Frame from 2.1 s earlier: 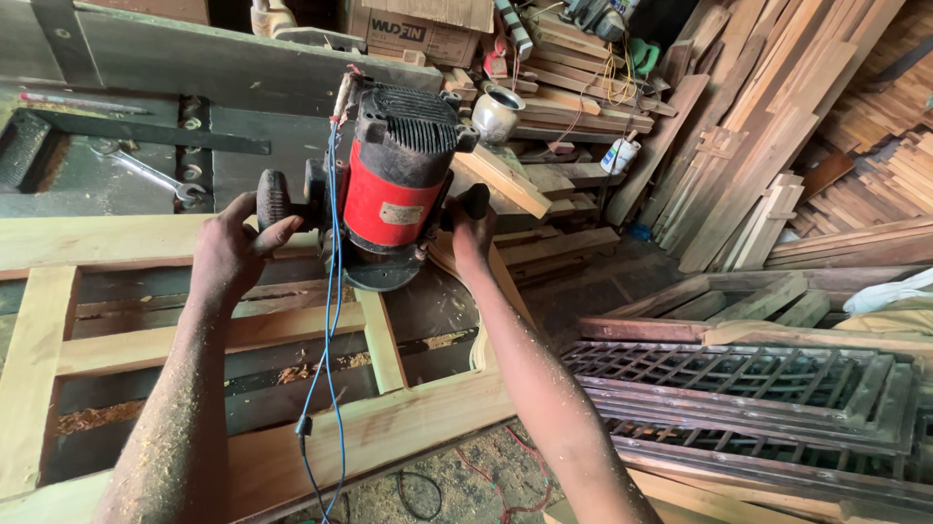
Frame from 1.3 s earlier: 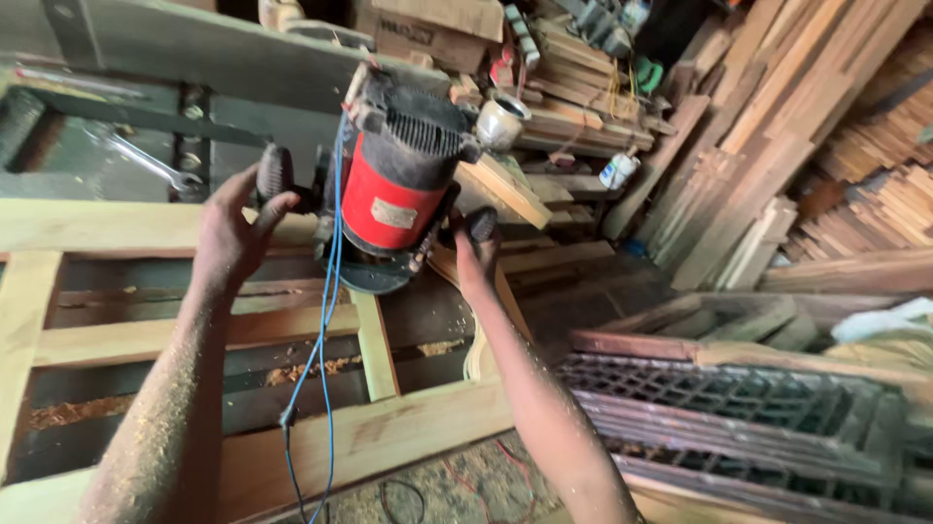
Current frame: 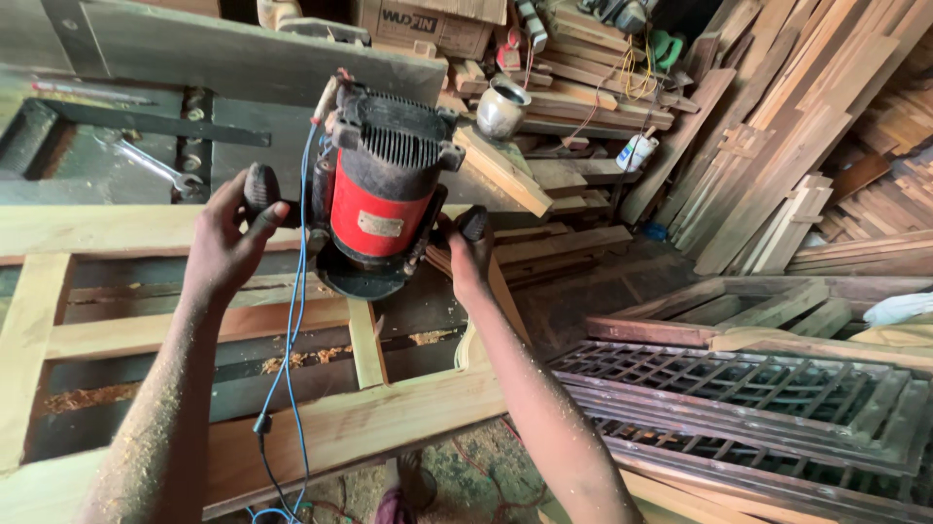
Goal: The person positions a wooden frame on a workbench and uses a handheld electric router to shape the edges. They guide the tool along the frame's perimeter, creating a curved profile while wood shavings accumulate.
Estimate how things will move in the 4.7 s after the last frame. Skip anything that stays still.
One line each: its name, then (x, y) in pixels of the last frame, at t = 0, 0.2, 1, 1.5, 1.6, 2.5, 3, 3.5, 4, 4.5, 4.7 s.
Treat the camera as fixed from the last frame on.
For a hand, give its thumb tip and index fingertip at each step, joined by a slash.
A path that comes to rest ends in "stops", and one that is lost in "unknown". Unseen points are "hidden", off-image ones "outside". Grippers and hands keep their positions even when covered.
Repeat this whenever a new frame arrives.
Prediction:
red and black electric router: (380, 195) (378, 199) (384, 214) (386, 222) (388, 223) (393, 240) (393, 252) (391, 260) (386, 264) stops
left hand: (285, 206)/(266, 172) (282, 209)/(262, 176) (283, 228)/(258, 189) (284, 234)/(259, 195) (285, 235)/(260, 195) (288, 253)/(262, 216) (291, 258)/(266, 222) (287, 269)/(262, 230) (281, 273)/(257, 236) stops
right hand: (442, 219)/(454, 228) (440, 225)/(452, 233) (445, 238)/(455, 246) (447, 244)/(458, 253) (447, 245)/(458, 254) (456, 262)/(465, 266) (460, 271)/(467, 275) (454, 274)/(465, 280) (452, 274)/(462, 281) (454, 278)/(463, 285) (455, 279)/(460, 289)

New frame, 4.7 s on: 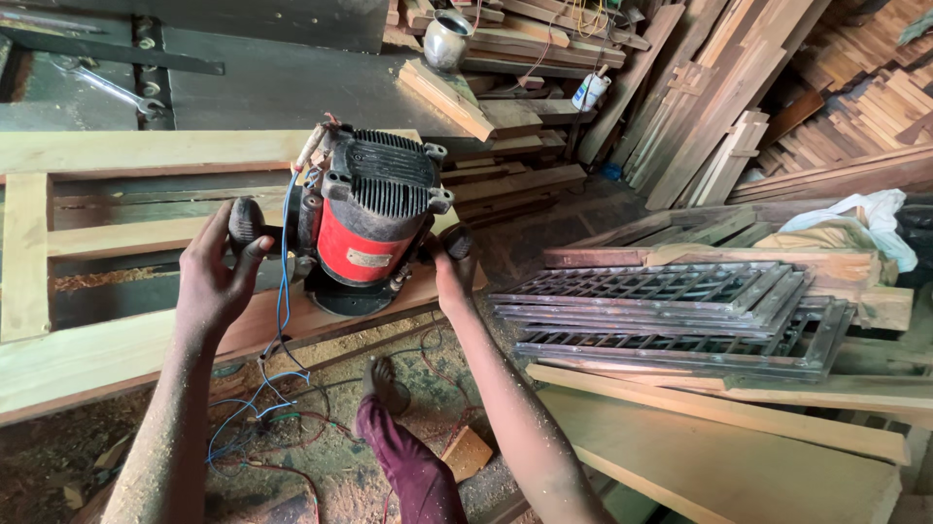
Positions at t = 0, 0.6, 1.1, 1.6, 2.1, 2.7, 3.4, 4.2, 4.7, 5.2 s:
red and black electric router: (369, 229) (367, 224) (375, 221) (380, 219) (374, 202) (371, 183) (372, 176) (367, 164) (358, 154) (341, 153)
left hand: (271, 238)/(242, 201) (270, 214)/(256, 174) (271, 227)/(255, 183) (266, 240)/(239, 191) (262, 228)/(240, 184) (269, 212)/(246, 168) (273, 208)/(251, 164) (275, 194)/(254, 154) (265, 181)/(247, 150) (248, 165)/(230, 136)
right hand: (431, 238)/(435, 247) (430, 256)/(439, 269) (441, 241)/(448, 247) (442, 242)/(448, 244) (438, 228)/(442, 228) (430, 207)/(434, 211) (431, 200)/(435, 204) (426, 186)/(432, 189) (421, 179)/(426, 182) (406, 193)/(415, 197)

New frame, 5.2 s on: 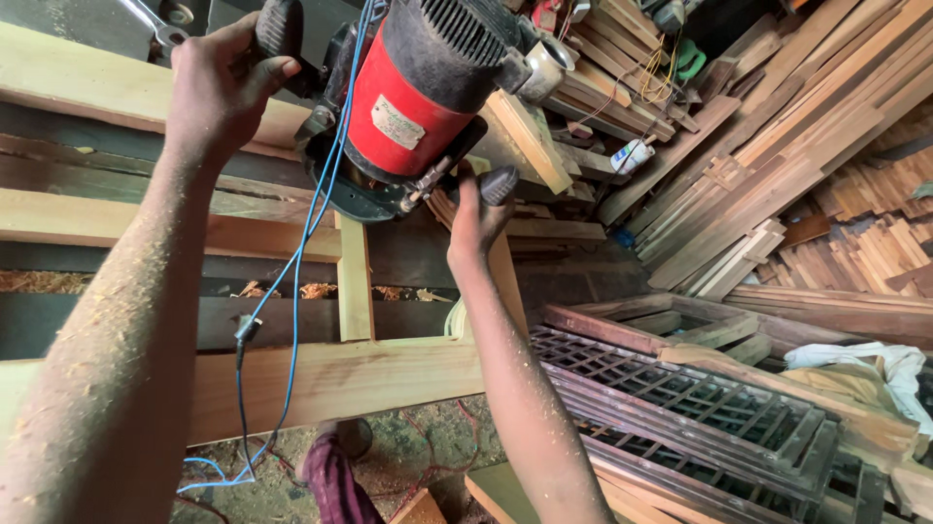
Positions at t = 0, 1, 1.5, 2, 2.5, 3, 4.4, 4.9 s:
red and black electric router: (414, 96) (426, 95) (436, 104) (447, 104) (452, 109) (457, 109) (466, 119) (464, 116)
left hand: (293, 68)/(282, 20) (305, 58)/(275, 71) (318, 67)/(295, 45) (321, 73)/(304, 47) (330, 82)/(313, 47) (334, 84)/(315, 61) (338, 103)/(328, 59) (343, 95)/(319, 86)
right hand: (468, 174)/(476, 181) (482, 178)/(502, 184) (492, 179)/(509, 189) (497, 178)/(515, 183) (503, 179)/(518, 181) (506, 182)/(522, 189) (517, 182)/(532, 182) (516, 187)/(540, 196)

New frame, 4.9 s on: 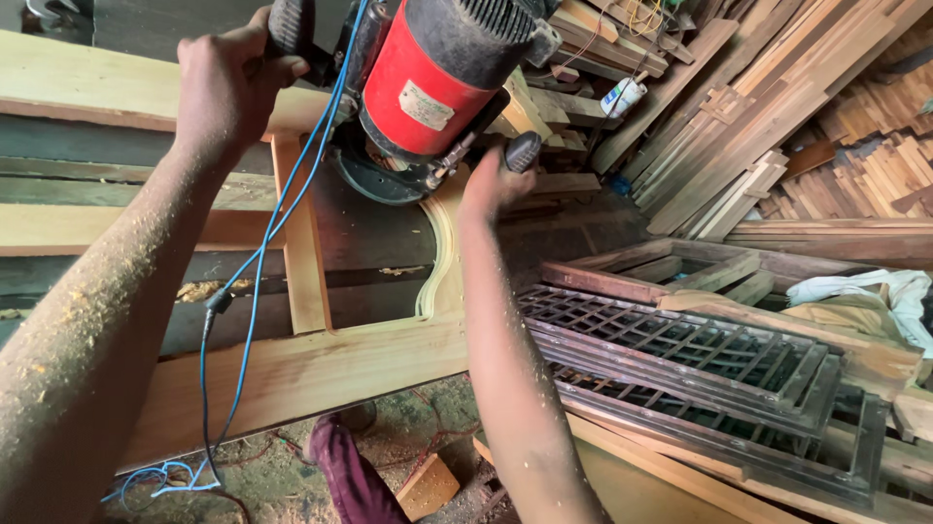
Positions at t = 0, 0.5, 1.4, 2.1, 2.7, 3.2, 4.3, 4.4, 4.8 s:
red and black electric router: (434, 76) (430, 78) (404, 66) (375, 56) (368, 58) (383, 66) (419, 79) (420, 79) (429, 80)
left hand: (298, 64)/(271, 56) (290, 56)/(271, 50) (257, 47)/(246, 30) (225, 47)/(217, 31) (216, 52)/(202, 22) (232, 70)/(216, 47) (277, 94)/(256, 79) (279, 95)/(263, 78) (292, 93)/(267, 87)
right hand: (498, 148)/(524, 156) (493, 153)/(513, 150) (470, 129)/(484, 122) (446, 121)/(456, 128) (439, 123)/(455, 121) (452, 103)/(460, 114) (486, 104)/(484, 115) (488, 104)/(486, 113) (495, 109)/(496, 104)

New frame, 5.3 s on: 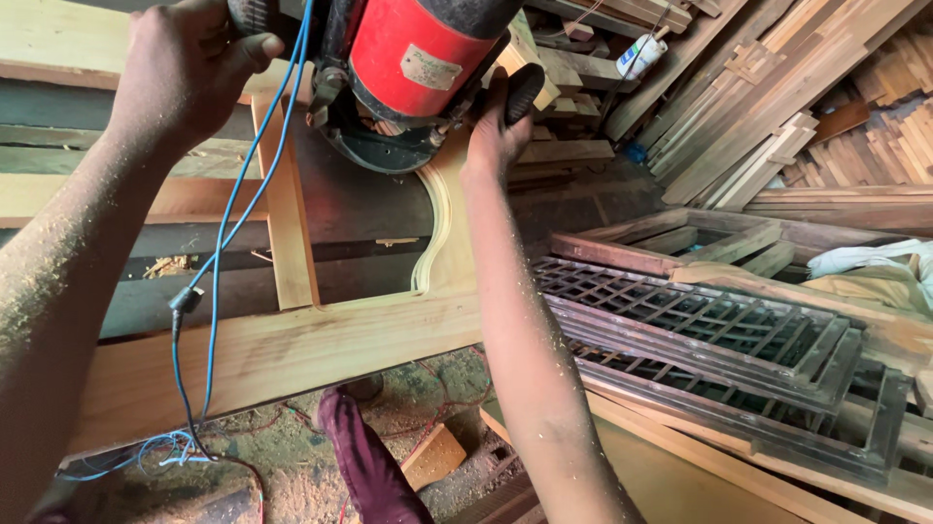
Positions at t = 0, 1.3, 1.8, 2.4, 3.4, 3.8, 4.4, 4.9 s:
red and black electric router: (423, 41) (417, 67) (405, 87) (387, 101) (403, 63) (398, 74) (425, 81) (426, 101)
left hand: (272, 48)/(247, 42) (282, 12)/(278, 32) (292, 92)/(285, 94) (218, 334)/(210, 288) (308, 340)/(313, 280) (262, 294)/(288, 230) (200, 232)/(177, 157) (181, 221)/(162, 179)
right hand: (501, 79)/(499, 81) (490, 101)/(497, 103) (481, 96)/(480, 96) (479, 95)/(469, 94) (491, 88)/(479, 83) (471, 109)/(478, 116) (492, 111)/(489, 112) (499, 134)/(490, 123)

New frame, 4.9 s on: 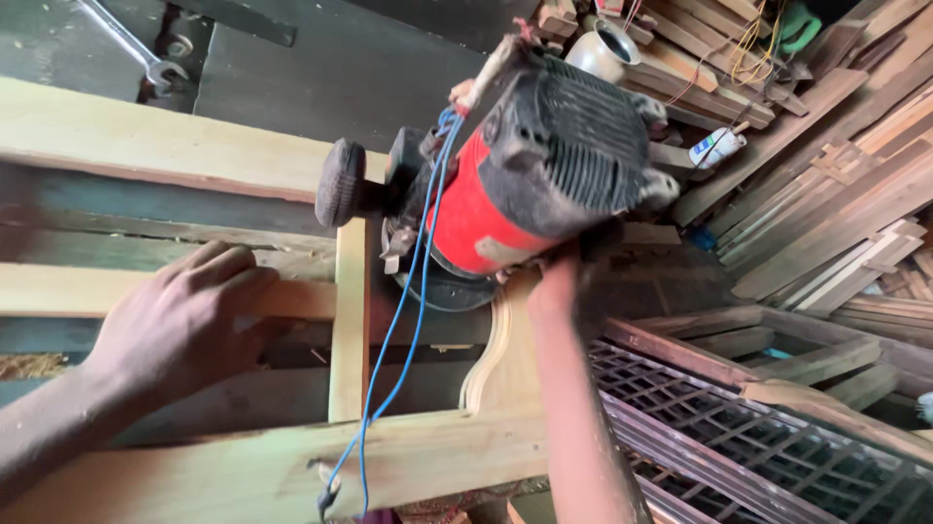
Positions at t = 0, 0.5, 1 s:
red and black electric router: (503, 194) (470, 183) (491, 173)
left hand: (285, 322)/(277, 283) (333, 334)/(339, 293) (367, 291)/(363, 238)
right hand: (573, 232)/(563, 218) (538, 216)/(546, 215) (568, 199)/(575, 201)

